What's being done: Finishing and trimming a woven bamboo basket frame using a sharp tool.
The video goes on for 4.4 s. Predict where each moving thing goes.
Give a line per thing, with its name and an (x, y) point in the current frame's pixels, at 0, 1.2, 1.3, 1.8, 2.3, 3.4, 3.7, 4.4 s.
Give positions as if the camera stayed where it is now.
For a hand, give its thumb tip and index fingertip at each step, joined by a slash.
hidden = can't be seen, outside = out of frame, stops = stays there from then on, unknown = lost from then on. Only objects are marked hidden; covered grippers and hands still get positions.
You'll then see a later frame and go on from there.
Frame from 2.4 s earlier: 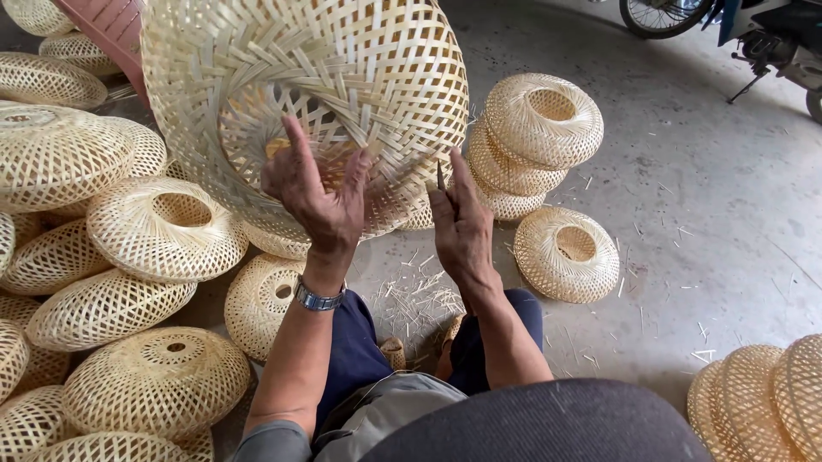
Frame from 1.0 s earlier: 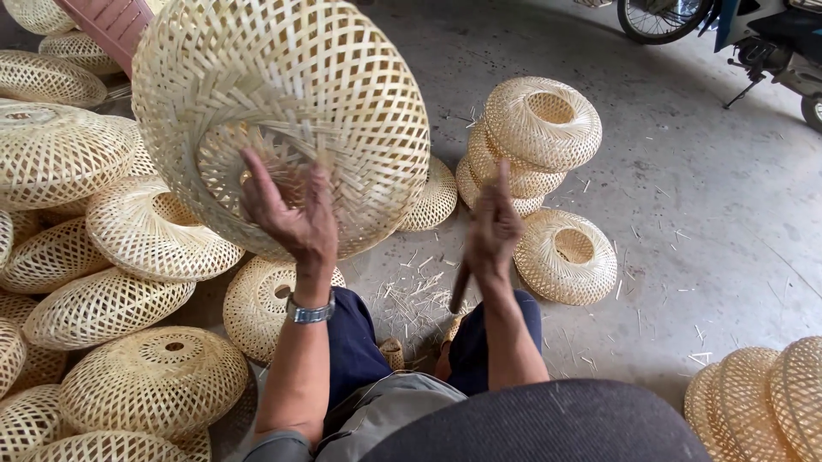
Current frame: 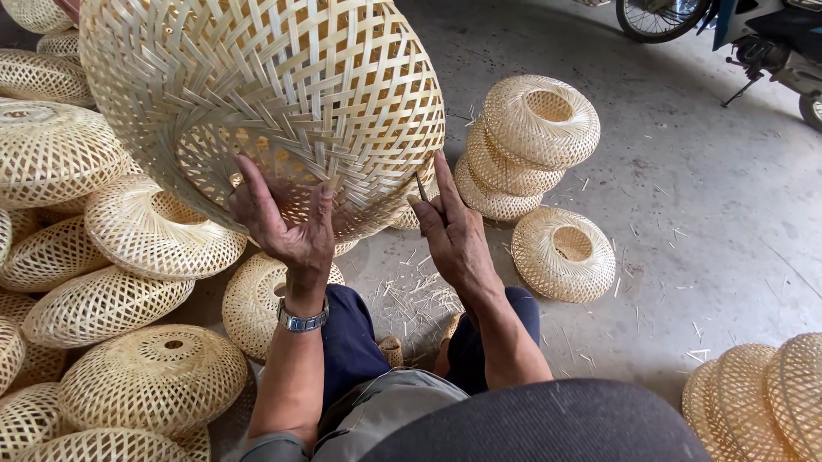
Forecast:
large woven bamboo basket frame: (263, 96) (287, 113) (287, 113) (287, 114) (228, 69) (259, 98) stops
wooden-handled knife: (439, 231) (445, 234) (445, 234) (471, 263) (446, 235) (433, 257) (487, 226) (473, 254)
left hand: (333, 184)/(238, 159) (278, 184)/(218, 158) (279, 184)/(219, 158) (264, 177)/(215, 153) (312, 183)/(205, 135) (313, 168)/(226, 110) (339, 176)/(266, 101) (353, 165)/(292, 90)
right hand: (415, 206)/(443, 153) (417, 214)/(444, 156) (418, 215)/(443, 156) (452, 196)/(458, 165) (425, 211)/(453, 159) (402, 247)/(423, 186) (413, 218)/(413, 159) (397, 255)/(363, 230)

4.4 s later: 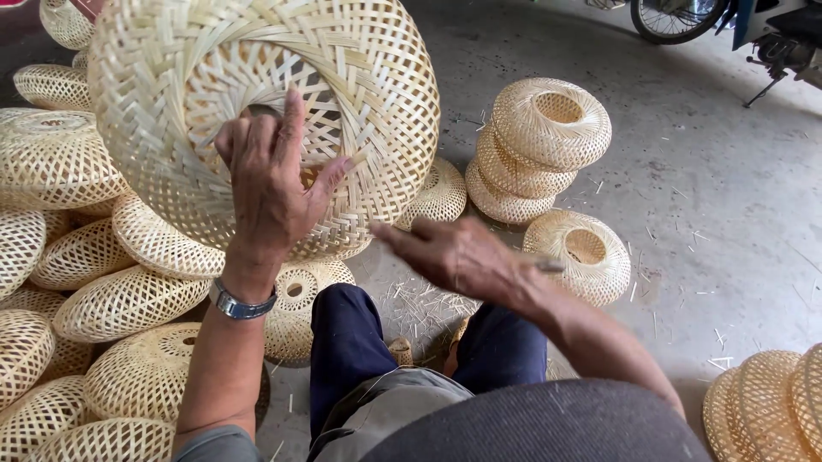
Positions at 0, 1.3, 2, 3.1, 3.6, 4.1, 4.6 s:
large woven bamboo basket frame: (263, 103) (233, 114) (230, 116) (303, 125) (374, 146) (381, 139) (409, 116)
wooden-handled knife: (475, 250) (413, 262) (509, 239) (467, 250) (497, 247) (512, 260) (521, 273)
left hand: (356, 165)/(294, 94) (377, 175)/(296, 147) (351, 172)/(272, 135) (386, 192)/(330, 136) (384, 210)/(349, 151) (385, 209)/(356, 150) (402, 215)/(352, 139)
right hand: (400, 253)/(365, 228) (393, 191)/(409, 149) (514, 163)/(529, 135) (418, 219)/(413, 179) (441, 227)/(445, 185) (437, 243)/(427, 202) (476, 221)/(524, 162)

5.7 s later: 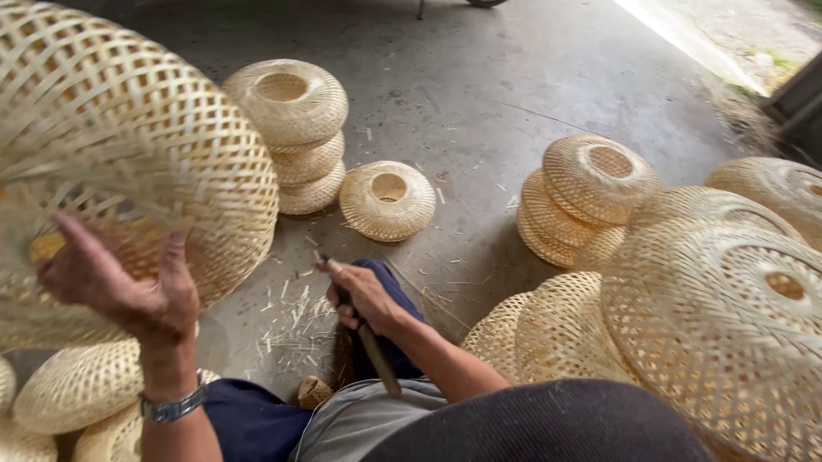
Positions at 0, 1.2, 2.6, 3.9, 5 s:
large woven bamboo basket frame: (96, 173) outside outside (35, 207) (72, 209)
wooden-handled knife: (360, 327) (311, 254) (276, 257) (332, 233) (334, 231)
left hand: (180, 239)/(56, 223) (166, 199)/(31, 199) (168, 201)/(37, 199) (177, 222)/(84, 161) (193, 232)/(115, 174)
right hand: (336, 265)/(318, 268) (266, 218)/(262, 174) (238, 244)/(253, 172) (246, 275)/(187, 245) (268, 194)/(252, 171)

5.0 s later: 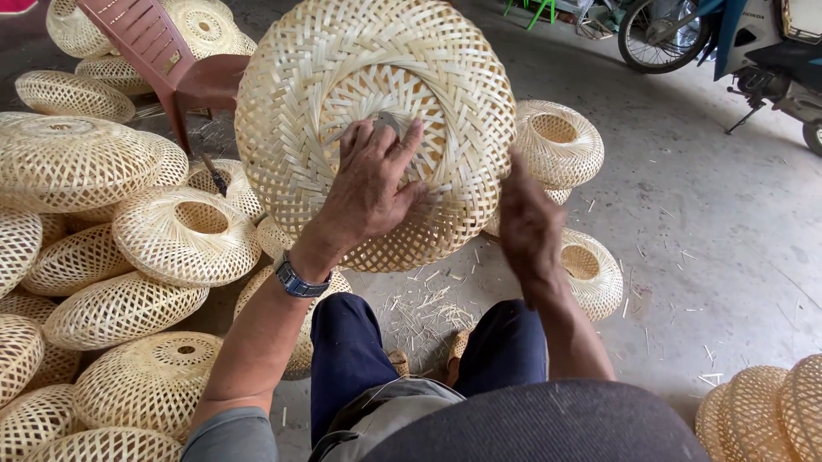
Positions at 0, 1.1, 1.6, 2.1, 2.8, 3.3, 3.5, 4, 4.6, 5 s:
large woven bamboo basket frame: (375, 128) (338, 111) (316, 99) (335, 112) (342, 120) (337, 119) (354, 131) (344, 128) (322, 123) (301, 123)
wooden-handled knife: (524, 250) (467, 243) (503, 227) (505, 232) (502, 228) (474, 304) (457, 336) (472, 305) (445, 251) (452, 267)
left hand: (428, 187)/(414, 118) (394, 163)/(356, 96) (403, 166)/(371, 95) (398, 170)/(373, 104) (387, 178)/(370, 109) (379, 179)/(323, 103) (369, 177)/(316, 112) (353, 178)/(287, 128) (369, 192)/(284, 146) (378, 203)/(293, 172)
right hand: (492, 188)/(492, 164) (428, 224)/(447, 164) (422, 216)/(425, 153) (426, 226)/(418, 169) (449, 194)/(447, 154) (480, 238)/(456, 244) (458, 277)/(443, 281) (478, 251)/(458, 243) (421, 226)/(448, 171) (421, 218)/(432, 177)

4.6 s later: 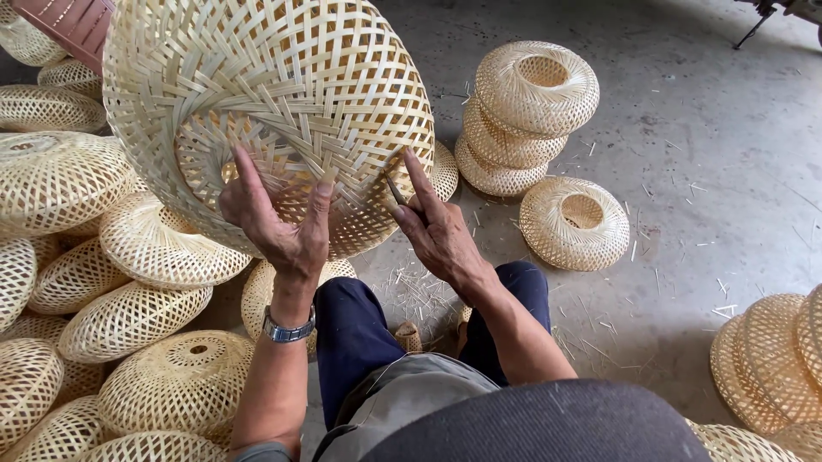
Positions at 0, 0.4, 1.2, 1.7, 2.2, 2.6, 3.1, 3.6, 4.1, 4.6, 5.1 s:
large woven bamboo basket frame: (270, 115) (243, 118) (240, 128) (288, 130) (273, 136) (289, 135) (294, 135) (298, 135) (266, 127) (267, 130) (264, 116)
wooden-handled knife: (424, 234) (430, 250) (426, 241) (450, 264) (487, 244) (492, 210) (481, 203) (483, 203) (500, 228) (498, 233) (482, 231)
left hand: (332, 182)/(232, 146) (343, 193)/(243, 172) (350, 202)/(259, 172) (330, 217)/(229, 176) (346, 198)/(254, 140) (357, 221)/(280, 120) (367, 229)/(300, 124) (371, 229)/(307, 116) (365, 211)/(287, 115) (368, 214)/(290, 117) (355, 204)/(274, 128)
right hand: (395, 211)/(415, 149) (392, 202)/(397, 159) (380, 216)/(367, 173) (428, 209)/(426, 207) (457, 223)/(452, 207) (424, 208)/(416, 185) (429, 214)/(414, 183) (433, 217)/(418, 183) (433, 223)/(431, 165) (422, 222)/(403, 172) (448, 192)/(446, 154)

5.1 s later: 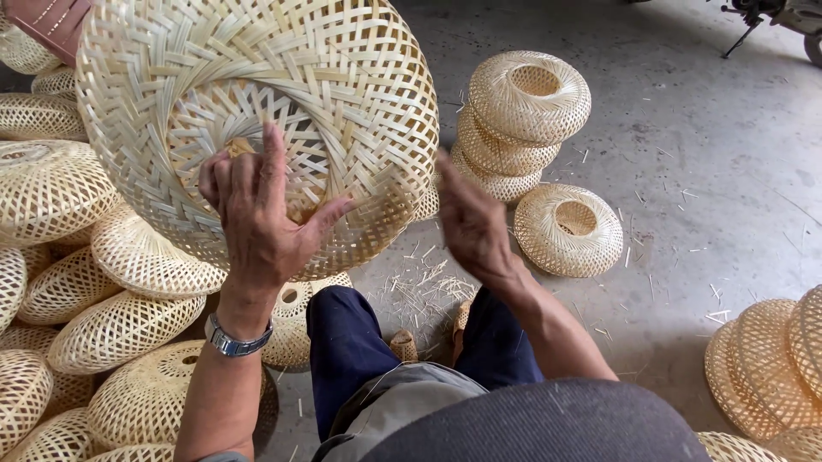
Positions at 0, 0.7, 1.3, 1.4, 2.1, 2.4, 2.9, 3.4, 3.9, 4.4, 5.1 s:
large woven bamboo basket frame: (258, 118) (269, 123) (265, 130) (262, 130) (239, 135) (250, 136) (239, 136) (259, 146) (244, 151) (308, 189) (301, 190)
wooden-handled knife: (475, 231) (447, 217) (443, 216) (442, 217) (472, 230) (473, 230) (471, 233) (465, 241) (462, 253) (441, 271) (440, 285)
left hand: (350, 204)/(268, 129) (355, 223)/(264, 150) (354, 229)/(251, 171) (353, 229)/(250, 172) (348, 220)/(246, 158) (347, 224)/(250, 158) (351, 229)/(258, 165) (352, 236)/(263, 167) (356, 257)/(278, 208) (345, 264)/(265, 216) (319, 241)/(248, 221)
right hand: (441, 192)/(440, 156) (396, 210)/(411, 179) (393, 210)/(410, 182) (391, 211)/(408, 185) (402, 225)/(404, 160) (402, 222)/(381, 177) (413, 215)/(403, 169) (405, 233)/(378, 200) (436, 192)/(445, 150) (401, 250)/(412, 202) (391, 251)/(415, 202)

